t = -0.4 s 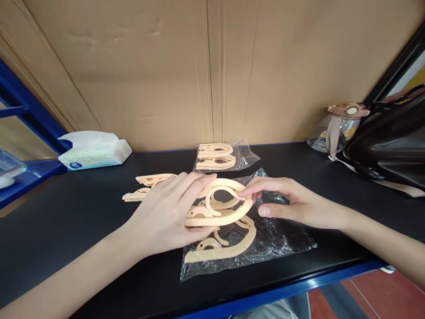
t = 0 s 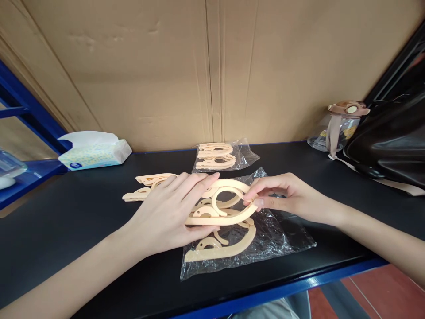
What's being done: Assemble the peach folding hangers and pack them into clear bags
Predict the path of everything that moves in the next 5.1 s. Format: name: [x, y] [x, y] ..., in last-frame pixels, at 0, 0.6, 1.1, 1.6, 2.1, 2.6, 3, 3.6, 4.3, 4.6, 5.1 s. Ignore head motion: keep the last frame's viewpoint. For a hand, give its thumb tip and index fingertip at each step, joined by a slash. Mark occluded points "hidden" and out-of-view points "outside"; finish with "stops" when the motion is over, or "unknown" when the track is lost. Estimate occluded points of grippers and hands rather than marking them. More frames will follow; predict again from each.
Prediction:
peach folding hanger: [219, 202] [227, 191] [228, 192] [229, 191] [242, 200] [283, 194] [272, 191] [240, 202] [229, 204] [227, 204] [225, 204]
left hand: [216, 221]/[216, 177] [210, 211]/[208, 171] [211, 215]/[208, 170] [212, 211]/[208, 175] [221, 226]/[220, 176] [181, 195]/[202, 189] [189, 194]/[203, 195] [196, 198]/[209, 197] [197, 196]/[206, 195] [197, 196]/[205, 199] [193, 198]/[205, 197]
right hand: [255, 205]/[244, 203] [257, 187]/[262, 187] [256, 186]/[265, 182] [252, 211]/[239, 176] [253, 220]/[236, 174] [295, 207]/[270, 175] [283, 211]/[266, 187] [261, 214]/[255, 188] [251, 212]/[242, 184] [249, 214]/[237, 181] [246, 214]/[236, 181]

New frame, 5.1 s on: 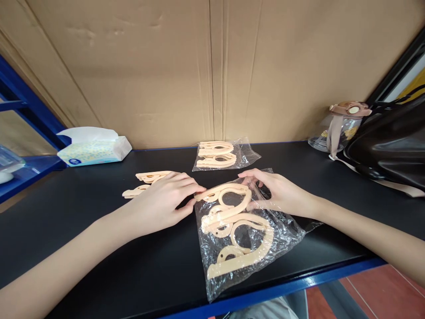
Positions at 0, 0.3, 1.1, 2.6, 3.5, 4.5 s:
peach folding hanger: [150, 180] [150, 180] [161, 183] [228, 193] stops
left hand: [194, 195]/[206, 194] [199, 194]/[206, 195] [167, 196]/[169, 166] [219, 217]/[214, 171] [216, 219]/[216, 169] [213, 213]/[213, 168]
right hand: [247, 212]/[237, 179] [247, 210]/[237, 179] [249, 206]/[238, 177] [256, 194]/[253, 204] [256, 197]/[251, 204] [256, 190]/[250, 198]

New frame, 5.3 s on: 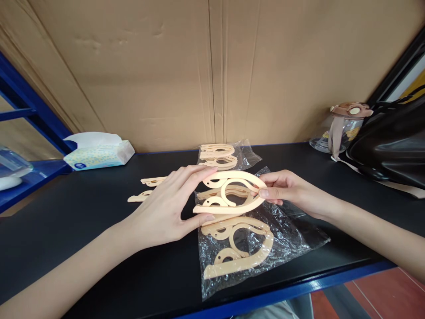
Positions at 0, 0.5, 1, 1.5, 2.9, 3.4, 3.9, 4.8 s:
peach folding hanger: [230, 193] [231, 193] [230, 193] [230, 192] [286, 204] [261, 215] [260, 216] [248, 225]
clear plastic bag with hangers: [252, 231] [252, 231] [252, 231] [252, 231] [247, 221] [244, 218] stops
left hand: [212, 210]/[218, 171] [217, 213]/[217, 170] [211, 212]/[213, 170] [210, 208]/[212, 173] [208, 274]/[227, 207] [200, 261]/[223, 204] unknown
right hand: [256, 195]/[252, 201] [256, 194]/[256, 202] [256, 194]/[252, 202] [254, 208]/[246, 164] [304, 214]/[267, 180] [291, 225]/[253, 181] [286, 218]/[253, 175] [282, 228]/[248, 182]

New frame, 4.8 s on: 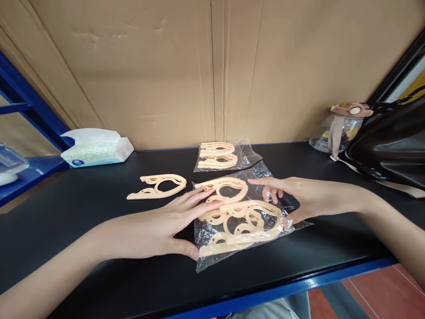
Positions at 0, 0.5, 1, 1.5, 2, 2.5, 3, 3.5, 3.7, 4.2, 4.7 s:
peach folding hanger: [249, 222] [233, 225] stops
peach folding hanger: [158, 186] [158, 186] [158, 186] [161, 186] [171, 176] [236, 214] [234, 206] [233, 208] [234, 209] [234, 204] [250, 202]
left hand: [200, 253]/[221, 204] [203, 251]/[222, 201] [193, 247]/[219, 192] [160, 196]/[171, 167] [172, 188]/[178, 165] [228, 232]/[243, 193] [225, 235]/[229, 174] [221, 238]/[224, 174] [220, 240]/[224, 175] [221, 226]/[221, 181] [234, 234]/[229, 171]
right hand: [283, 225]/[249, 180] [265, 229]/[235, 185] [267, 229]/[237, 182] [264, 184]/[251, 169] [261, 181]/[255, 161] [261, 213]/[260, 216] [261, 207]/[267, 215] [258, 209]/[267, 216] [259, 209]/[268, 217] [259, 218]/[247, 192] [259, 223]/[247, 175]

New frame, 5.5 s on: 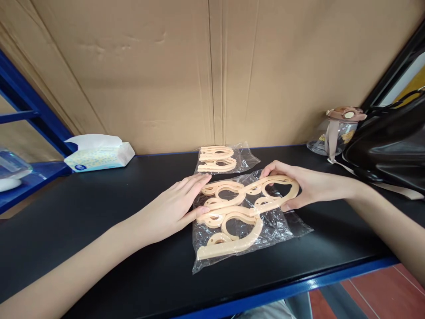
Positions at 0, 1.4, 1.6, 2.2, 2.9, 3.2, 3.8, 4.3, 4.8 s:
peach folding hanger: [230, 230] [228, 237] [228, 237] [228, 238] [221, 227] hidden hidden hidden hidden
peach folding hanger: [272, 193] [230, 210] [229, 210] [226, 210] [223, 203] [229, 201] [246, 202] [241, 198] [240, 200]
clear plastic bag with hangers: [243, 220] [241, 219] [240, 219] [238, 219] [238, 211] [249, 213] [256, 213] [248, 212] [246, 211]
left hand: [210, 207]/[211, 178] [216, 235]/[219, 189] [214, 239]/[218, 189] [213, 239]/[218, 188] [210, 217]/[225, 190] [238, 249]/[252, 205] [264, 269]/[273, 215] [259, 254]/[274, 234] [253, 243]/[275, 231]
right hand: [282, 209]/[264, 180] [264, 217]/[242, 179] [261, 222]/[239, 180] [250, 223]/[236, 185] [259, 188]/[253, 166] [267, 188]/[254, 170] [268, 195]/[251, 157] [257, 204]/[239, 182] [255, 203]/[239, 182]

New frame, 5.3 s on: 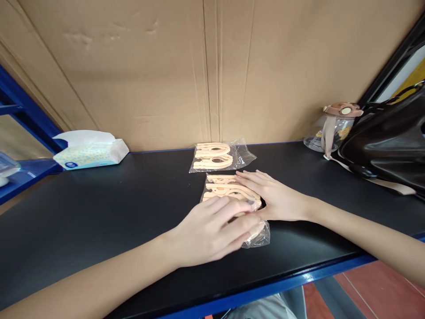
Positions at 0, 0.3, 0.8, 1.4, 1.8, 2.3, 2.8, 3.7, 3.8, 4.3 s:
peach folding hanger: [232, 197] [233, 198] [231, 200] [230, 200] [229, 199] [224, 197] [223, 202] stops
clear plastic bag with hangers: [235, 210] [235, 212] [241, 216] [242, 216] [241, 216] [227, 212] [223, 211] [220, 208] stops
left hand: [248, 232]/[257, 221] [241, 219]/[247, 220] [257, 263]/[259, 231] [260, 278]/[267, 235] [259, 269]/[271, 241] [246, 230]/[270, 229] [242, 250]/[238, 253] [248, 243]/[243, 225] [247, 238]/[241, 224] [256, 242]/[242, 248]
right hand: [243, 220]/[234, 177] [252, 194]/[235, 176] [270, 232]/[241, 169] [271, 235]/[242, 168] [268, 233]/[241, 167] [255, 225]/[237, 166] [249, 220]/[232, 175] [249, 176]/[255, 183] [250, 174]/[256, 175] [250, 187]/[251, 217]

